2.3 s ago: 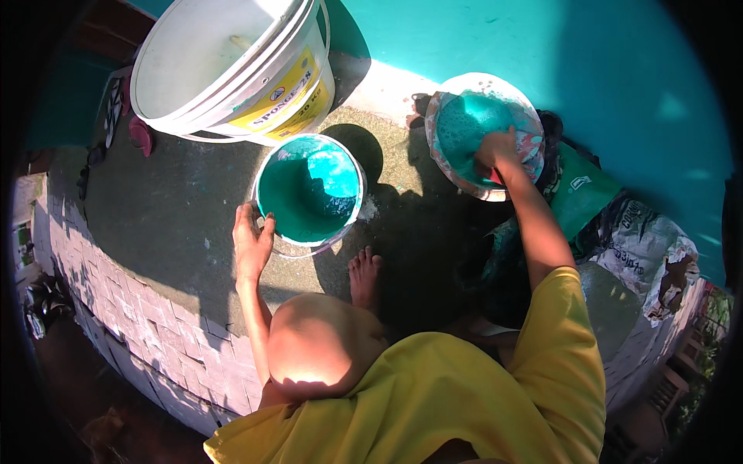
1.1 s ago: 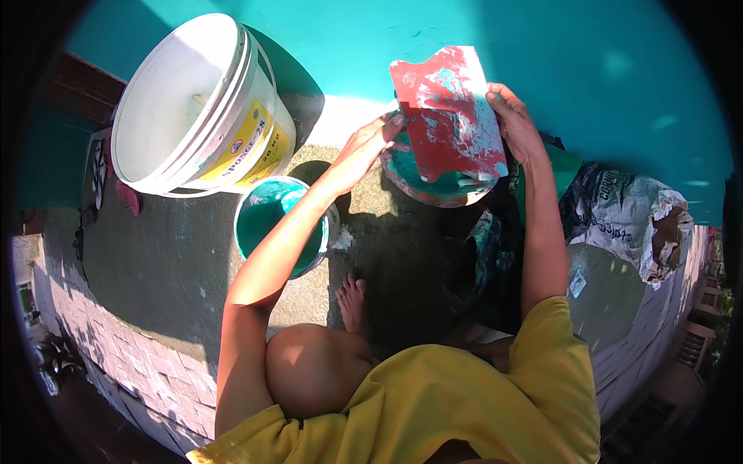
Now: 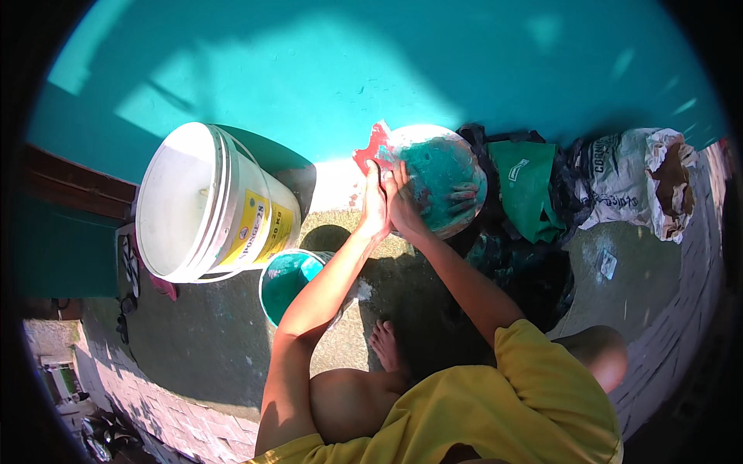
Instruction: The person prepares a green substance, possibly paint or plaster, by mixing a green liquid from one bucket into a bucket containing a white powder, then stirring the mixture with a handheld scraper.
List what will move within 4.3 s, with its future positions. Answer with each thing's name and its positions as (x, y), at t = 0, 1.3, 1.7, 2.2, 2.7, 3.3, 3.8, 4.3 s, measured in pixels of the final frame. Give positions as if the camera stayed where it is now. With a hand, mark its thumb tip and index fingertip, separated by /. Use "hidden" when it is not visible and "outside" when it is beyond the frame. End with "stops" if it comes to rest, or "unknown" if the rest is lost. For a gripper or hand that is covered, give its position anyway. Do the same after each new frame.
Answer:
red plastic scraper board: (376, 148) (383, 158) (390, 166) (402, 171) (394, 167) (387, 163) (384, 171) (388, 172)
left hand: (368, 162)/(391, 161) (358, 172)/(372, 152) (380, 165)/(392, 160) (404, 164)/(408, 164) (406, 182)/(412, 180) (395, 179)/(401, 179) (402, 198)/(392, 187) (392, 198)/(385, 176)
right hand: (387, 173)/(396, 160) (373, 178)/(373, 153) (418, 160)/(417, 164) (448, 189)/(447, 189) (409, 161)/(408, 167) (416, 200)/(411, 193) (601, 273)/(604, 268) (600, 266)/(612, 273)

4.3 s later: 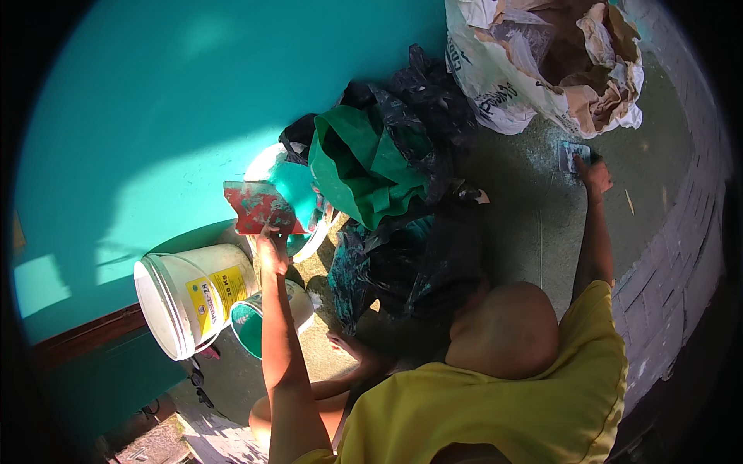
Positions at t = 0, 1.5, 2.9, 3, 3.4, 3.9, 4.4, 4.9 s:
red plastic scraper board: (262, 206) (248, 212) (254, 210) (261, 201) (258, 202) (259, 205) (263, 201) (257, 203)
small paint-stained metal scraper: (574, 158) (289, 209) (293, 208) (300, 187) (300, 188) (291, 195) (282, 182) (283, 189)
left hand: (277, 226)/(265, 210) (241, 230)/(256, 203) (241, 231)/(251, 208) (248, 218)/(260, 193) (249, 216)/(265, 192) (252, 218)/(268, 195) (274, 213)/(282, 212) (237, 225)/(258, 199)
right hand: (574, 158)/(596, 157) (292, 225)/(273, 216) (294, 217)/(277, 209) (299, 198)/(284, 188) (294, 198)/(287, 186) (286, 208)/(280, 196) (275, 194)/(270, 184) (282, 202)/(268, 191)

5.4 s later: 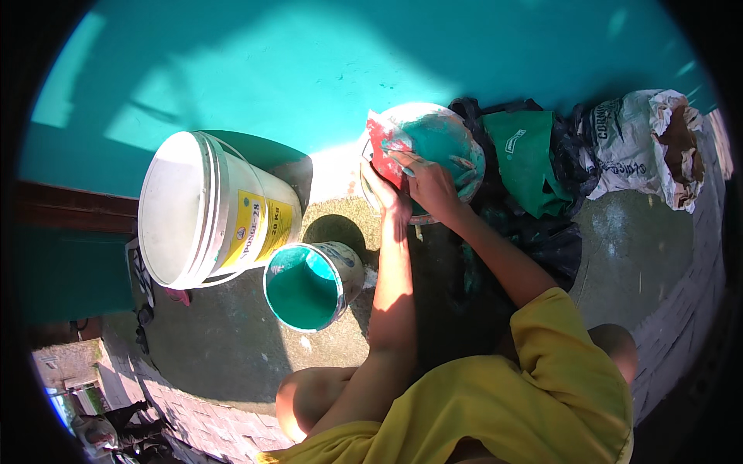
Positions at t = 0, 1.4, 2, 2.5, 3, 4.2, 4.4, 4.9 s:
red plastic scraper board: (388, 147) (383, 166) (435, 142) (448, 141) (365, 170) (380, 164) stops
small paint-stained metal scraper: (403, 162) (383, 157) (448, 127) (501, 100) (434, 137) (400, 201) (412, 181) (414, 191)
left hand: (358, 160)/(381, 147) (385, 186)/(376, 144) (447, 175)/(447, 138) (393, 157)/(387, 146) (351, 179)/(343, 159) (346, 157)/(367, 149) (344, 163)/(366, 152) (333, 168)/(361, 156)
right hand: (412, 172)/(395, 152) (400, 164)/(376, 146) (434, 131)/(440, 112) (499, 113)/(494, 90) (431, 141)/(422, 127) (422, 215)/(394, 198) (427, 203)/(404, 177) (418, 210)/(404, 189)

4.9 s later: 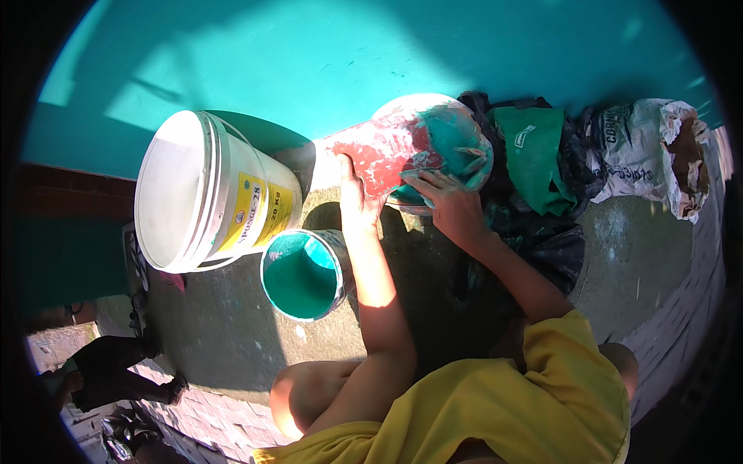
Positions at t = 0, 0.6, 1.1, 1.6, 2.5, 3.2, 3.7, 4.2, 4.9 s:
red plastic scraper board: (384, 154) (386, 152) (398, 154) (399, 159) (399, 162) (395, 162) (393, 167) (391, 160) (394, 159)
small paint-stained metal scraper: (419, 183) (440, 174) (455, 166) (462, 167) (446, 138) (454, 139) (445, 146) (432, 130) (420, 144)
left hand: (338, 156)/(366, 146) (378, 159)/(387, 150) (393, 161)/(399, 152) (389, 161)/(394, 152) (390, 168)/(396, 158) (392, 172)/(391, 154) (391, 176)/(393, 158) (401, 168)/(399, 150) (406, 170)/(406, 156)
right hand: (423, 203)/(409, 181) (463, 187)/(433, 167) (481, 176)/(447, 156) (484, 178)/(452, 159) (457, 149)/(434, 131) (460, 143)/(443, 131) (451, 147)/(435, 134) (433, 135)/(424, 122) (418, 144)/(411, 131)

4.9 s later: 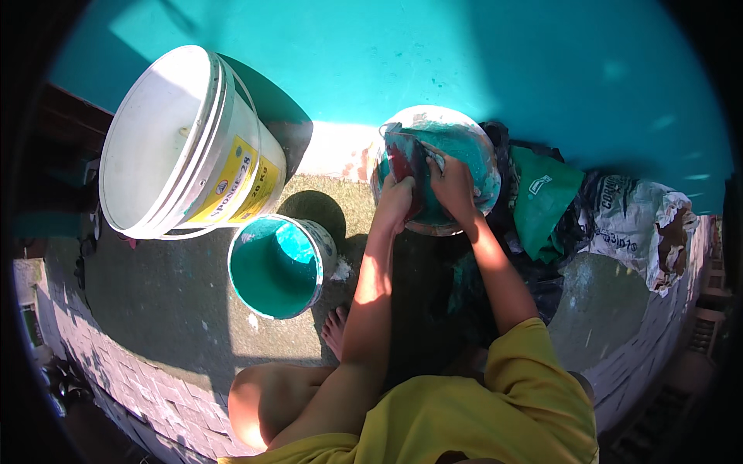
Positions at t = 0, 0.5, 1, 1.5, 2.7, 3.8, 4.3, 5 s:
small paint-stained metal scraper: (433, 157) (443, 146) (435, 158) (431, 162) (428, 168) (461, 151) (419, 154) (413, 146)
left hand: (414, 179)/(416, 165) (410, 183)/(415, 174) (409, 183)/(412, 167) (415, 180)/(420, 165) (388, 136)/(417, 142) (378, 135)/(412, 140) (373, 134)/(408, 138) (373, 138)/(409, 140)
right hand: (431, 156)/(428, 141) (437, 147)/(437, 140) (431, 163)/(426, 150) (429, 163)/(426, 147) (432, 172)/(422, 153) (455, 148)/(462, 144) (418, 158)/(419, 151) (419, 162)/(414, 145)

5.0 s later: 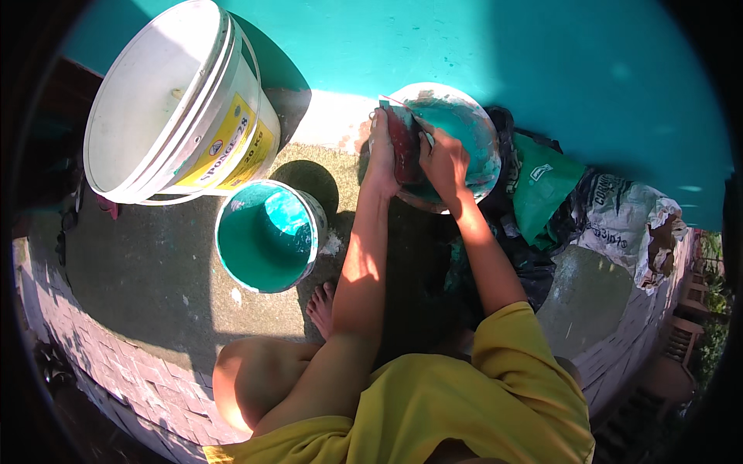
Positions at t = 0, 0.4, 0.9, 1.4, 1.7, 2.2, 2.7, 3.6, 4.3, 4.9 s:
small paint-stained metal scraper: (416, 123) (411, 120) (403, 119) (400, 119) (401, 125) (403, 122) (398, 125) (413, 124) (421, 121) (421, 126)
left hand: (375, 111)/(411, 117) (381, 109)/(411, 103) (376, 111)/(400, 97) (378, 108)/(410, 105) (375, 109)/(395, 101) (377, 107)/(401, 98) (375, 112)/(391, 95) (374, 108)/(404, 103) (377, 114)/(401, 111) (381, 112)/(405, 113)
right hand: (420, 139)/(417, 122) (418, 131)/(410, 114) (412, 137)/(396, 115) (414, 140)/(397, 120) (415, 136)/(394, 118) (418, 137)/(399, 116) (411, 136)/(390, 113) (418, 136)/(401, 113) (421, 130)/(409, 110) (421, 134)/(412, 116)

